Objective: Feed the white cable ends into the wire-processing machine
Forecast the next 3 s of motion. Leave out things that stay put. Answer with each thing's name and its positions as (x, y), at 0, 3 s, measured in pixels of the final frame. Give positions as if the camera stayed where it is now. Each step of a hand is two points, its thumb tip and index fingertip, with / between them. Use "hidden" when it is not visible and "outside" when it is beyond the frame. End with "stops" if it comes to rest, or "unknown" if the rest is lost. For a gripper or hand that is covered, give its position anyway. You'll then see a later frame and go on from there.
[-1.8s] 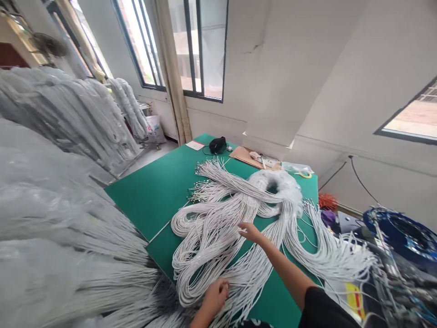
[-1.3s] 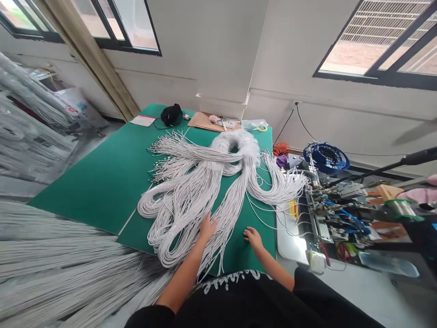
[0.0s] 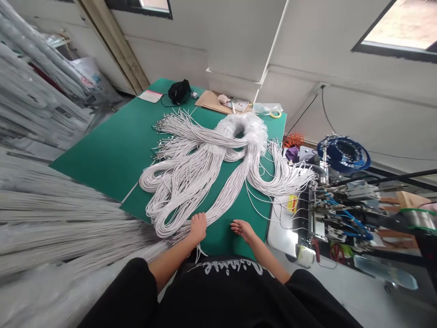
left hand: (202, 230)/(203, 215) (194, 241)/(199, 228)
right hand: (233, 218)/(231, 219) (236, 197)/(237, 202)

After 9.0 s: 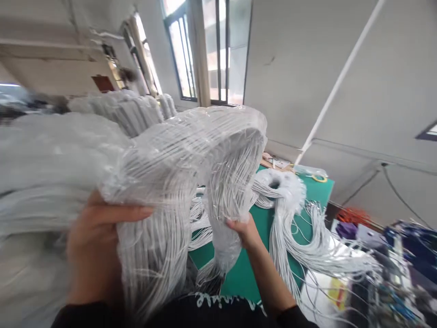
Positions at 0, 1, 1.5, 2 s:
plastic-wrapped white cable bundle: (198, 150) (280, 190) (276, 186) (271, 182)
right hand: (228, 221)/(226, 207) (259, 258)/(266, 252) unknown

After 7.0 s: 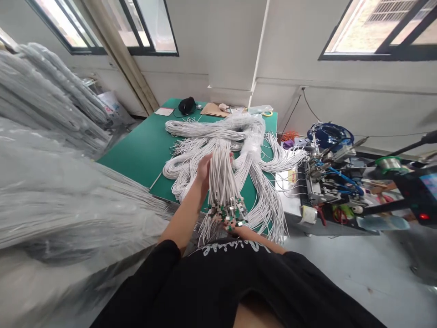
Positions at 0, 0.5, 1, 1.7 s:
plastic-wrapped white cable bundle: (242, 141) (250, 138) (249, 137) (249, 135)
left hand: (210, 153)/(224, 160) (208, 191)/(209, 193) unknown

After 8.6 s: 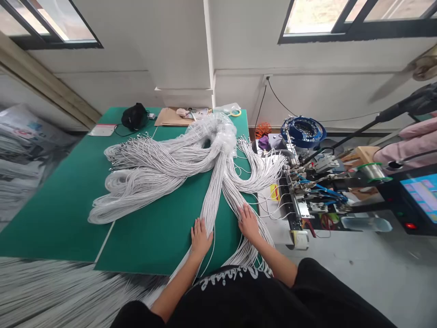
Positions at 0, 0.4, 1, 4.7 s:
left hand: (210, 231)/(204, 218) (199, 250)/(194, 237) (176, 244)/(175, 237) (233, 217)/(229, 214)
right hand: (242, 220)/(240, 207) (245, 231)/(251, 217) (243, 224)/(256, 214) (240, 248)/(242, 240)

